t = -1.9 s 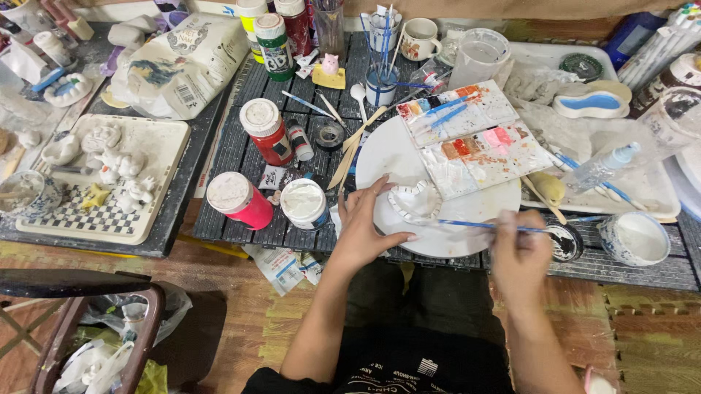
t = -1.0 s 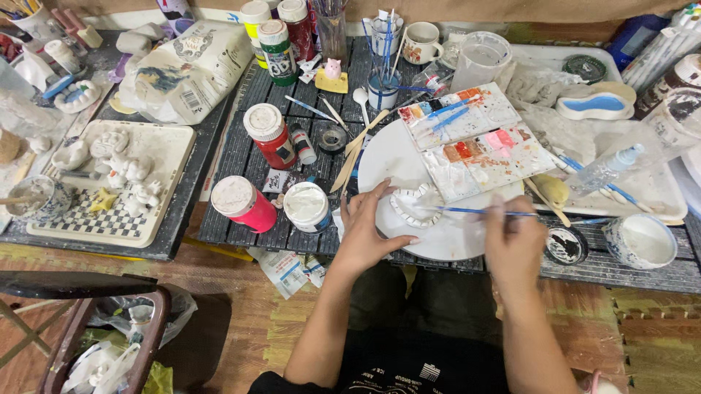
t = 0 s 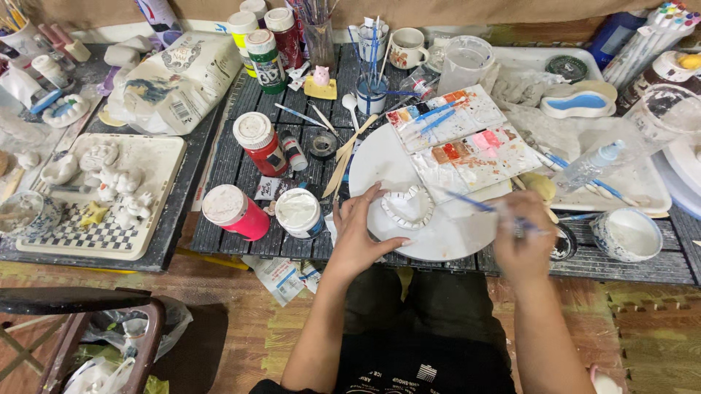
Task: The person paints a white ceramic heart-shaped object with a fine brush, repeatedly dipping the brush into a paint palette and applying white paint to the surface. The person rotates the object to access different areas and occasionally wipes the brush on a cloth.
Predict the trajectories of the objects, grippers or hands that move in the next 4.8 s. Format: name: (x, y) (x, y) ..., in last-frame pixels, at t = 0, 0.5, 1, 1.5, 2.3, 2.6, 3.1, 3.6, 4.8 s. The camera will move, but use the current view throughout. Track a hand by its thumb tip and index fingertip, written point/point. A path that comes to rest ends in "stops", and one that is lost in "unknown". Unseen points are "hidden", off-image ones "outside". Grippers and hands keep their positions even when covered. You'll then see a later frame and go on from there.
fine blue paintbrush: (489, 209) (461, 221) (448, 214) (447, 227) (466, 210) (466, 209) (496, 196) (482, 181) (479, 214)
paint-stained white folding palette: (463, 141) (463, 141) (463, 141) (463, 141) (463, 141) (463, 141) (463, 141) (477, 147) (478, 148)
left hand: (406, 246)/(378, 184) (407, 246)/(377, 184) (407, 247)/(377, 184) (407, 245)/(377, 183) (406, 245)/(378, 183) (406, 244)/(378, 183) (405, 245)/(377, 183) (399, 240)/(376, 181) (394, 235)/(374, 179)
right hand: (504, 204)/(507, 214) (469, 224)/(471, 221) (455, 217)/(460, 217) (449, 223)/(455, 225) (476, 210)/(477, 209) (478, 209)/(479, 209) (504, 190)/(501, 198) (490, 181)/(491, 180) (494, 212)/(490, 209)

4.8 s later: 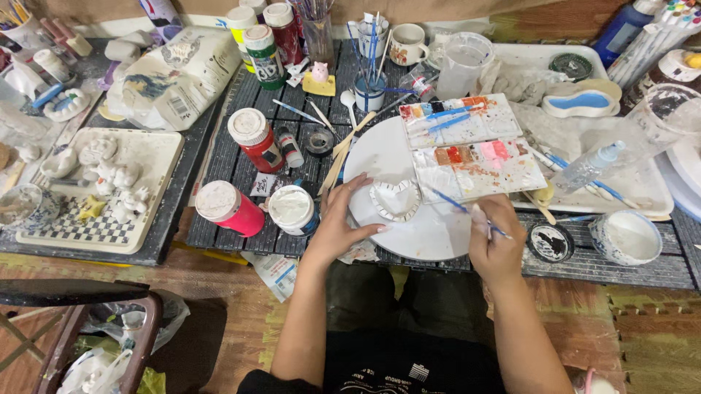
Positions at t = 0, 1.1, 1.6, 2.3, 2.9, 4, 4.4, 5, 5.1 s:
fine blue paintbrush: (467, 212) (458, 192) (448, 204) (446, 210) (444, 209) (456, 189) (503, 187) (530, 190) (531, 190)
left hand: (383, 232)/(364, 176) (382, 233)/(364, 179) (383, 232)/(364, 179) (384, 236)/(364, 181) (388, 235)/(366, 184) (392, 237)/(367, 185) (416, 228)/(364, 174) (401, 230)/(364, 168) (398, 229)/(362, 166)
right hand: (481, 210)/(477, 206) (472, 200)/(468, 191) (455, 209)/(450, 201) (446, 212)/(446, 206) (442, 210)/(450, 208) (460, 183)/(462, 190) (521, 176)/(520, 188) (552, 181)/(545, 193) (554, 183)/(546, 191)

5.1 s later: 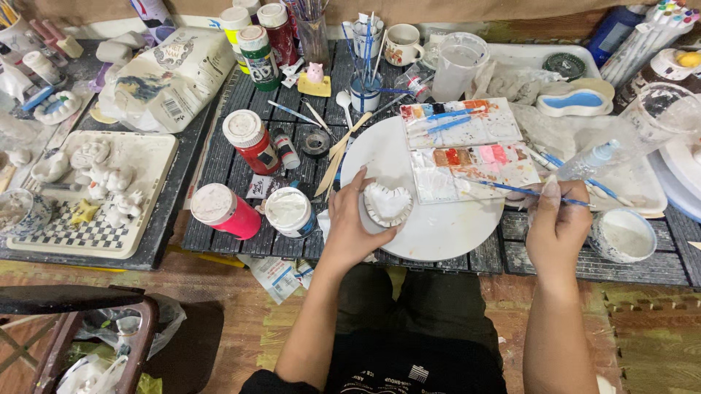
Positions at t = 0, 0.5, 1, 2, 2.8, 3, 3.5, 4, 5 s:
fine blue paintbrush: (528, 192) (525, 199) (516, 215) (476, 209) (466, 239) (455, 223) (458, 248) (479, 208) (466, 235)
left hand: (396, 231)/(360, 168) (393, 234)/(354, 171) (393, 233)/(353, 173) (394, 233)/(354, 174) (394, 233)/(355, 174) (394, 233)/(354, 174) (393, 233)/(351, 173) (396, 241)/(354, 174) (401, 249)/(357, 178)
right hand: (551, 184)/(542, 193) (541, 192)/(538, 202) (524, 208)/(521, 207) (485, 204)/(480, 200) (480, 235)/(470, 230) (466, 230)/(459, 224) (471, 247)/(460, 240) (490, 196)/(484, 212) (479, 223)/(473, 235)

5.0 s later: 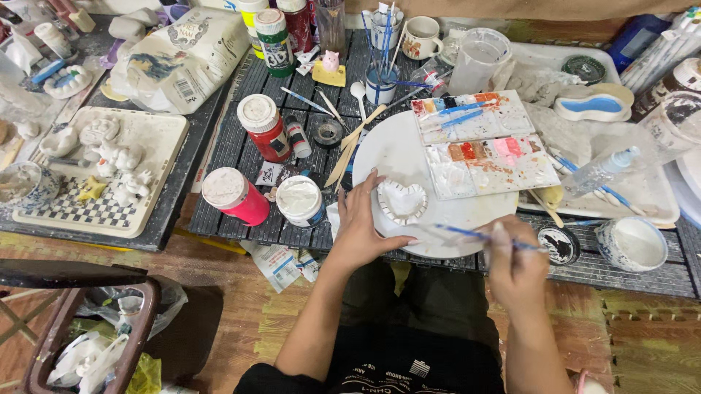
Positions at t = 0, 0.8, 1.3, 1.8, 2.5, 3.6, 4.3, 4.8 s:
fine blue paintbrush: (483, 236) (447, 243) (480, 239) (499, 222) (467, 218) (439, 215) (432, 220) (439, 226)
right hand: (497, 225)/(490, 236) (457, 244)/(457, 245) (492, 234)/(485, 241) (510, 216)/(503, 224) (478, 224)/(473, 216) (445, 223)/(441, 215) (440, 227)/(435, 221) (450, 231)/(440, 223)

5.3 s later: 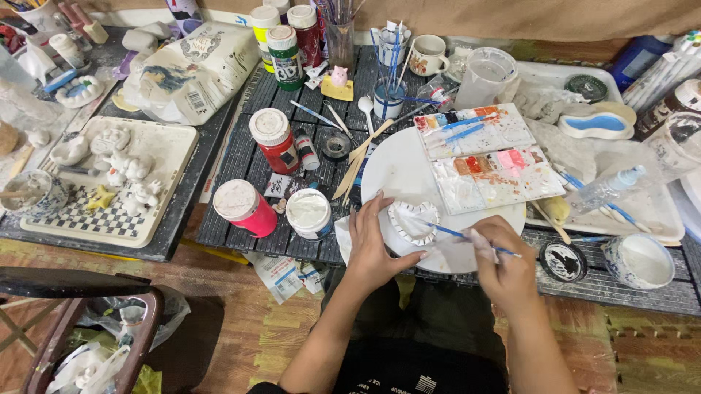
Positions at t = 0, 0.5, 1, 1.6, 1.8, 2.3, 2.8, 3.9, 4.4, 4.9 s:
white ceramic heart-shaped dish: (412, 222) (414, 223) (412, 221) (413, 222) (416, 224) (421, 225) (419, 224) (422, 230) stops
fine blue paintbrush: (468, 239) (449, 237) (469, 243) (483, 239) (471, 243) (471, 261) (539, 223) (488, 202) (505, 201) (527, 221)
left hand: (423, 257)/(378, 192) (424, 257)/(380, 192) (423, 257)/(377, 192) (423, 257)/(380, 194) (427, 255)/(383, 196) (438, 253)/(391, 205) (434, 256)/(395, 205) (440, 263)/(392, 206) (423, 273)/(403, 201) (427, 274)/(431, 202)
right hand: (476, 235)/(469, 233) (455, 236)/(455, 235) (481, 239)/(477, 241) (493, 234)/(486, 235) (476, 240)/(477, 240) (464, 260)/(475, 262) (556, 211)/(539, 217) (496, 196)/(484, 196) (519, 197)/(504, 195) (553, 219)/(530, 220)

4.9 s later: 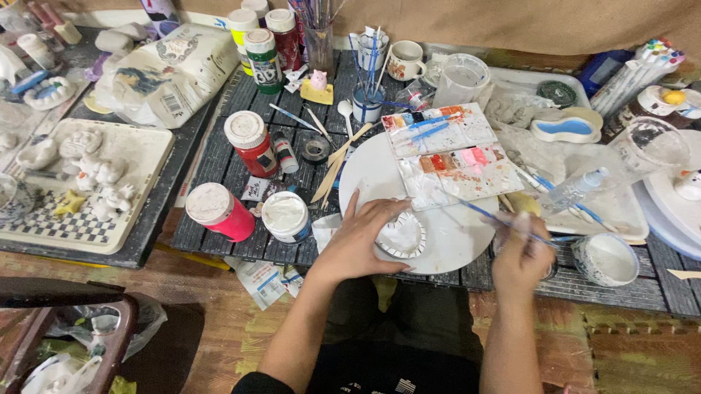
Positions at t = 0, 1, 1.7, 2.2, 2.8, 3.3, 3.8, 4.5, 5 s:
white ceramic heart-shaped dish: (401, 235) (417, 235) (420, 238) (417, 238) stops
fine blue paintbrush: (499, 220) (470, 268) (473, 260) (484, 240) (498, 255) (467, 252) (462, 262) (454, 259) (479, 217)
left hand: (404, 274)/(408, 202) (424, 273)/(412, 210) (424, 272)/(412, 211) (420, 274)/(409, 211) stops
right hand: (524, 218)/(503, 219) (468, 271)/(471, 263) (468, 260)/(471, 254) (489, 238)/(481, 238) (502, 243)/(492, 249) (465, 253)/(464, 252) (458, 263)/(464, 260) (449, 261)/(456, 254) (483, 203)/(480, 219)

